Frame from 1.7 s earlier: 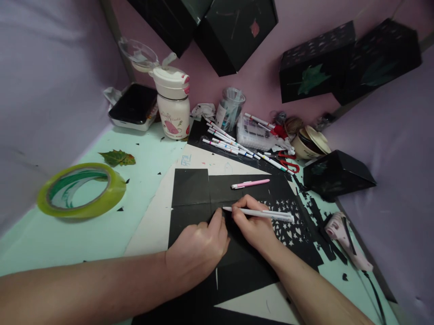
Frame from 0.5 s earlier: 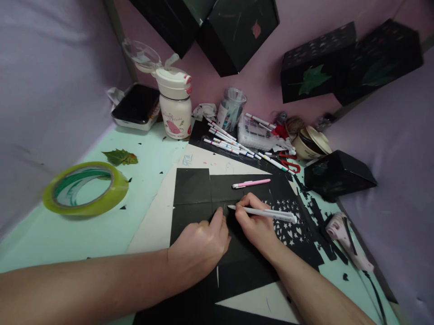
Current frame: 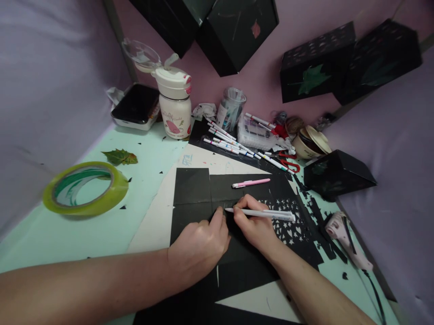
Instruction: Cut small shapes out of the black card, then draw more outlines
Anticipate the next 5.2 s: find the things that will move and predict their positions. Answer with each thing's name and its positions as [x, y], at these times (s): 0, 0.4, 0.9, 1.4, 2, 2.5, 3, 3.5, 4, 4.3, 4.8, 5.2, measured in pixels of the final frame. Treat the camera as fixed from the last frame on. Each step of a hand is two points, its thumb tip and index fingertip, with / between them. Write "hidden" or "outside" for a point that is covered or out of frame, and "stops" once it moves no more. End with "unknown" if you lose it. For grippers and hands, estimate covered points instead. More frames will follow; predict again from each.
white pen: [260, 213] [260, 213] [260, 214] [262, 212] [261, 210] [280, 202] [273, 197] [252, 204] stops
left hand: [224, 232]/[224, 218] [223, 231]/[224, 217] [223, 232]/[223, 218] [222, 233]/[223, 219] [222, 234]/[222, 218] [213, 244]/[218, 222] [212, 247]/[219, 223] [219, 247]/[219, 223] [217, 247]/[219, 223] stops
right hand: [236, 208]/[240, 218] [235, 207]/[238, 216] [235, 208]/[239, 217] [237, 207]/[244, 216] [239, 206]/[245, 215] [259, 189]/[261, 188] [242, 199]/[247, 206] [230, 203]/[230, 209] [228, 203]/[228, 210] [229, 206]/[230, 213] [228, 203]/[228, 210] [230, 204]/[234, 211]

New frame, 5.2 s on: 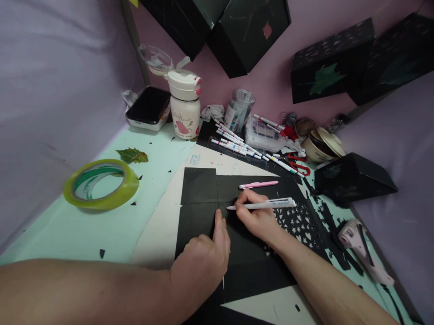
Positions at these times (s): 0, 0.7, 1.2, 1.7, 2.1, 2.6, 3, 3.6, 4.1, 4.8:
white pen: [261, 205] [258, 208] [261, 207] [262, 207] [260, 209] [258, 209] [262, 208] [271, 198] [279, 195] [321, 215]
left hand: [220, 248]/[226, 224] [219, 251]/[226, 225] [217, 253]/[226, 225] [217, 255]/[226, 226] [219, 252]/[226, 225] [224, 247]/[224, 222] [225, 248]/[224, 221] [225, 247]/[225, 223] [224, 259]/[225, 235] [217, 259]/[226, 235]
right hand: [237, 204]/[241, 212] [234, 207]/[235, 214] [237, 203]/[238, 211] [236, 204]/[239, 212] [235, 207]/[237, 216] [234, 207]/[235, 215] [237, 206]/[241, 214] [246, 196]/[250, 204] [256, 188]/[258, 195] [285, 202]/[289, 209]

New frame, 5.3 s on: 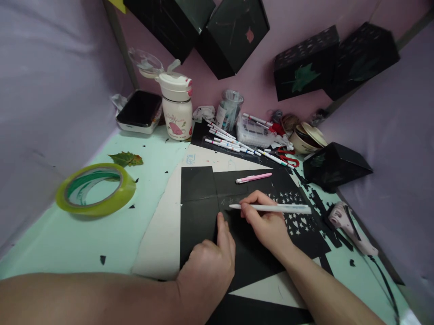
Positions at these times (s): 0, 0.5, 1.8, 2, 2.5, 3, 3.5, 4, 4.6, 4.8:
white pen: [270, 208] [262, 212] [261, 214] [260, 213] [261, 214] [261, 214] [263, 215] [261, 214] [261, 215] [265, 212]
right hand: [243, 204]/[242, 209] [238, 209]/[239, 214] [237, 210]/[241, 218] [236, 208]/[238, 215] [236, 208]/[238, 216] [238, 209]/[241, 217] [239, 211]/[245, 219] [237, 211]/[242, 220] [238, 212]/[245, 221] [242, 209]/[248, 217]

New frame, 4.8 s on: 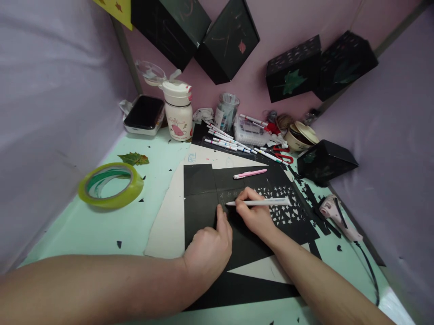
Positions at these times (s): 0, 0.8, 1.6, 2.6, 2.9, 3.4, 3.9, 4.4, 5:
white pen: [258, 202] [269, 195] [262, 201] [263, 204] [265, 205] [268, 208] [262, 206] stops
right hand: [238, 200]/[243, 207] [246, 190]/[245, 190] [240, 196]/[239, 200] [238, 199]/[242, 203] [238, 199]/[243, 203] [241, 199]/[247, 205] [237, 198]/[242, 205] stops

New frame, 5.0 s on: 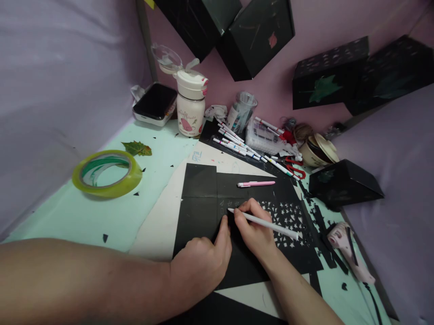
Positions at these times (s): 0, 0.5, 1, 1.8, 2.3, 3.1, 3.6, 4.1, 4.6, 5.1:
white pen: [263, 223] [262, 223] [262, 223] [276, 231] [265, 223] stops
right hand: [237, 209]/[241, 219] [236, 209]/[240, 219] [236, 210]/[241, 220] [249, 208]/[249, 209] [242, 212]/[243, 216] [240, 209]/[245, 219] [240, 211]/[247, 222] [241, 209]/[245, 219] [242, 210]/[250, 221] [240, 212]/[246, 222]

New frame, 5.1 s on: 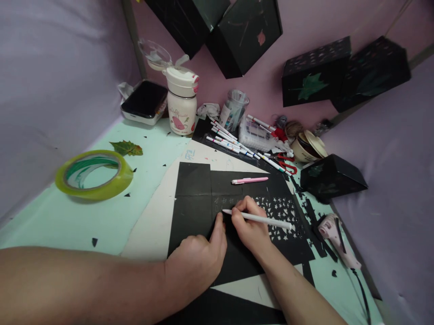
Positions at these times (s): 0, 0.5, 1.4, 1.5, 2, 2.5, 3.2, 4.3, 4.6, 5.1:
white pen: [258, 218] [258, 219] [276, 214] [279, 210] [264, 210] stops
right hand: [234, 209]/[241, 218] [236, 209]/[243, 217] [252, 196]/[252, 195] [252, 197]/[252, 200] [240, 204]/[246, 212] [238, 206]/[245, 214] [238, 204]/[243, 211] [240, 206]/[248, 214] stops

